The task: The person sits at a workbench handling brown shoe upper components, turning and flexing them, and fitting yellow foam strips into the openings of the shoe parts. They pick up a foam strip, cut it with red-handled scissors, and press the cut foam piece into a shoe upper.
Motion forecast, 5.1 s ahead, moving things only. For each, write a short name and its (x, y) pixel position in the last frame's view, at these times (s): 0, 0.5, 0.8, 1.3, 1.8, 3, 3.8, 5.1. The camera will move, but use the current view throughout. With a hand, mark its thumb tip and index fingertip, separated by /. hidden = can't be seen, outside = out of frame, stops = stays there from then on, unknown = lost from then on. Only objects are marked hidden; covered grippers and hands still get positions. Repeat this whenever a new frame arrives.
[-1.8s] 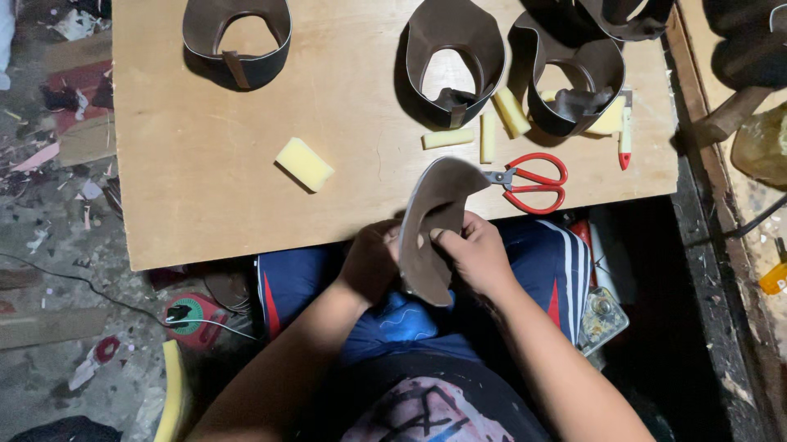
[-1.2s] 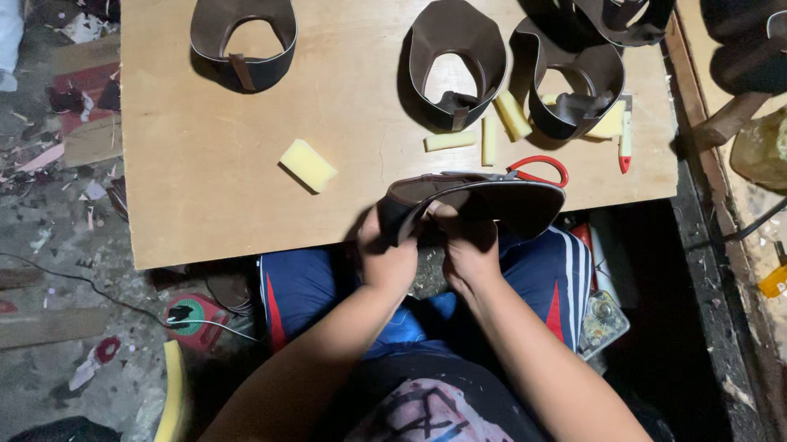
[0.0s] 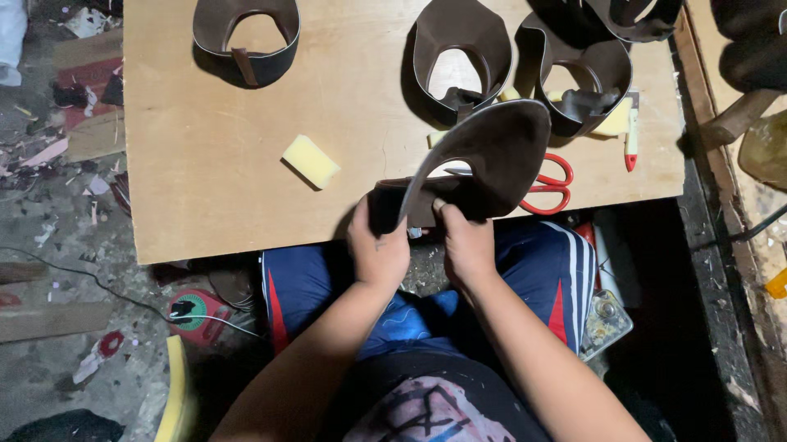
black and brown shoe upper: (467, 169) (430, 171) (449, 182) (423, 273) (412, 326) (409, 327) (419, 290) (470, 163)
left hand: (402, 206)/(393, 198) (405, 214)/(408, 209) (422, 232)/(417, 207) (400, 227)/(408, 223) (396, 244)/(401, 240) (410, 245)/(412, 236) (399, 192)/(407, 205) (426, 224)/(413, 178)
right hand: (440, 204)/(437, 202) (429, 206)/(436, 190) (431, 207)/(437, 190) (428, 229)/(433, 211) (432, 257)/(432, 245) (423, 251)/(429, 242) (443, 216)/(448, 214) (436, 222)/(439, 210)

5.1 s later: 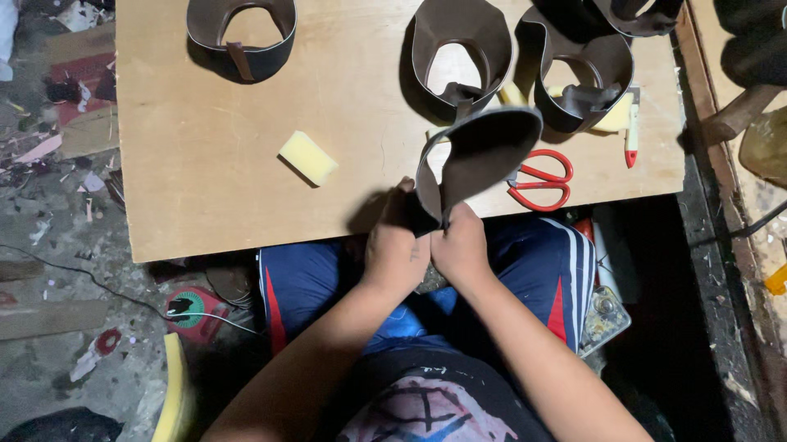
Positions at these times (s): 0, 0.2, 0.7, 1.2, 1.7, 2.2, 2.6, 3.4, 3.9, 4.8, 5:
black and brown shoe upper: (470, 160) (470, 140) (449, 135) (433, 124) (423, 144) (426, 111) (332, 25) outside stops
left hand: (425, 222)/(412, 174) (427, 236)/(423, 190) (431, 224)/(429, 211) (420, 221)/(410, 189) (377, 216)/(409, 222) (366, 201)/(370, 182) (324, 92)/(306, 81) (284, 79)/(266, 66) (441, 309)/(438, 304) (428, 301)/(419, 294) (438, 280)/(428, 274)
right hand: (435, 219)/(438, 207) (455, 206)/(448, 199) (457, 205)/(449, 190) (442, 232)/(438, 182) (485, 229)/(446, 204) (437, 236)/(424, 213) (401, 224)/(401, 160) (442, 227)/(441, 208) (455, 259)/(449, 249) (460, 280)/(445, 267) (453, 279)/(444, 259)

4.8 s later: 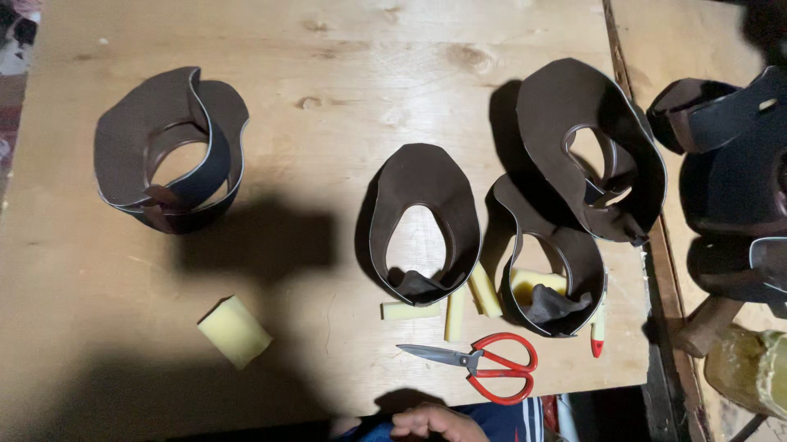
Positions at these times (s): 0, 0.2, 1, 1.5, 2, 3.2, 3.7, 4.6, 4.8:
black and brown shoe upper: (424, 226) (424, 226) (421, 239) (358, 283) (396, 316) (390, 320) (391, 314) (334, 278) (348, 285)
red-handled scissors: (477, 363) (477, 363) (477, 363) (477, 363) (478, 335) outside outside (481, 306) (483, 311)
yellow foam strip: (455, 314) (455, 314) (455, 314) (455, 314) (455, 314) (455, 314) (455, 314) (468, 273) (467, 250)
left hand: (376, 431)/(368, 413) (389, 405)/(380, 388) (345, 372)/(351, 340) (343, 365)/(330, 314) (343, 372)/(312, 314) (346, 355)/(300, 310) (343, 353)/(324, 321) (367, 353)/(354, 318) (386, 374)/(367, 322)
right hand: (411, 435)/(395, 414) (403, 438)/(395, 407) (417, 296)/(421, 279) (433, 384)/(440, 364) (492, 351)/(494, 321) outside outside (454, 333)/(470, 320) (409, 360)/(409, 352)

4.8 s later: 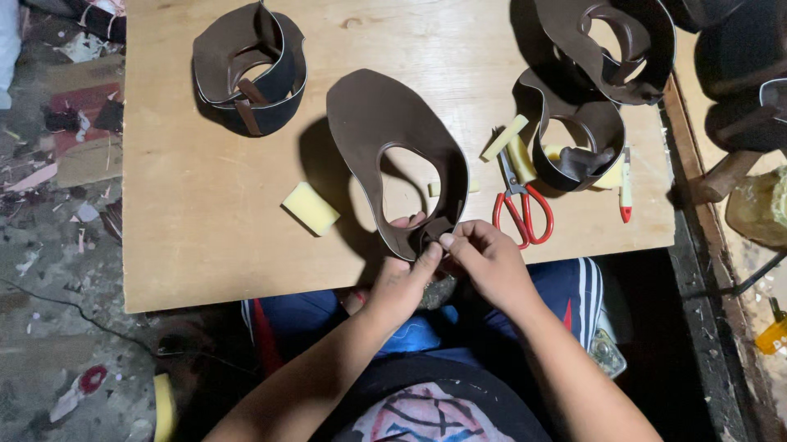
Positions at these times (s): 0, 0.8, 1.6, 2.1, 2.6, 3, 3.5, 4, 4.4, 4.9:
black and brown shoe upper: (400, 166) (374, 235) (360, 216) (354, 218) (366, 227) (359, 239) (365, 227) (369, 215) (441, 200) (390, 226)
yellow foam strip: (450, 188) (450, 188) (448, 187) (424, 207) (408, 218) (406, 211) (409, 224) (411, 222) hidden hidden
left hand: (436, 249)/(414, 215) (444, 244)/(413, 228) (399, 208)/(399, 175) (399, 212)/(397, 176) (408, 213)/(398, 176) (398, 227)/(401, 185) (408, 223)/(411, 181) (398, 208)/(396, 205) (415, 213)/(416, 200) (409, 222)/(407, 195)
right hand: (454, 241)/(453, 239) (442, 243)/(449, 246) (443, 211)/(448, 184) (428, 215)/(433, 212) (410, 211)/(417, 212) (407, 229)/(418, 225) (412, 210)/(419, 208) (413, 213)/(417, 210) (412, 224)/(423, 197) (427, 219)/(433, 227)

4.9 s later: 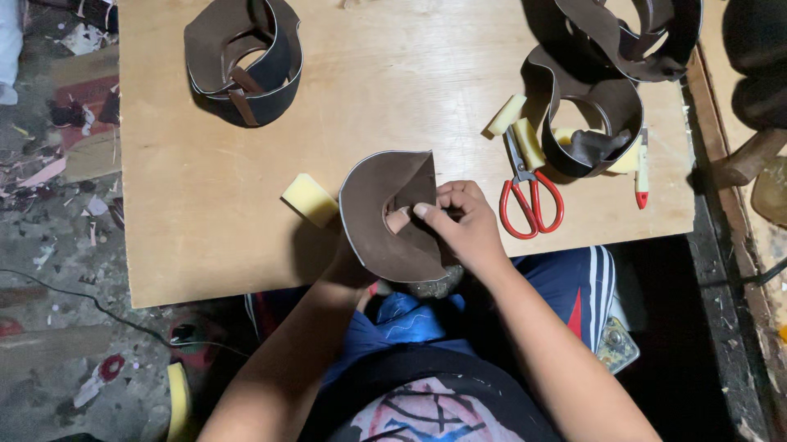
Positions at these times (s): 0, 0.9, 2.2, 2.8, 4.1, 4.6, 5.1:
black and brown shoe upper: (393, 216) (390, 218) (376, 256) (391, 273) (395, 269) (473, 164) (487, 203)
left hand: (412, 212)/(411, 183) (420, 223)/(422, 187) (397, 206)/(401, 196) (409, 218)/(391, 194) (421, 217)/(417, 199) (447, 242)/(440, 211) (422, 225)/(412, 185)
right hand: (432, 208)/(438, 216) (426, 214)/(434, 213) (407, 242)/(407, 232) (411, 240)/(411, 238) (427, 227)/(425, 226) (444, 208)/(445, 207) (452, 209)/(447, 199)

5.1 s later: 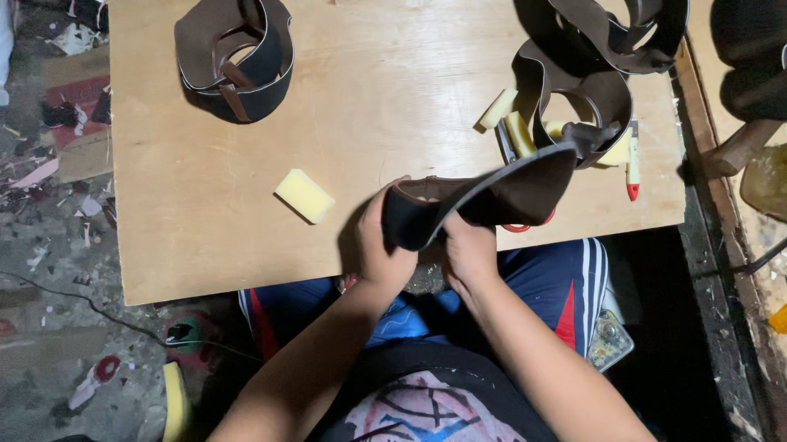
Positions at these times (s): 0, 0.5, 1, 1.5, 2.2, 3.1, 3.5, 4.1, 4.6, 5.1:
black and brown shoe upper: (480, 196) (476, 175) (472, 197) (401, 260) (407, 288) (395, 247) (467, 112) (499, 178) (501, 184) (490, 160)
left hand: (415, 220)/(405, 180) (398, 205)/(392, 177) (421, 237)/(420, 203) (409, 219)/(413, 211) (408, 221)/(411, 227) (421, 232)/(427, 200) (413, 212)/(430, 198) (425, 204)/(423, 193) (429, 205)/(418, 189) (408, 204)/(391, 166)
right hand: (445, 203)/(441, 193) (447, 202)/(447, 197) (466, 196)/(466, 179) (441, 218)/(446, 207) (430, 229)/(435, 224) (438, 218)/(437, 214) (461, 193)/(470, 189) (446, 200)/(451, 192) (446, 198)/(449, 189) (457, 194)/(447, 209)

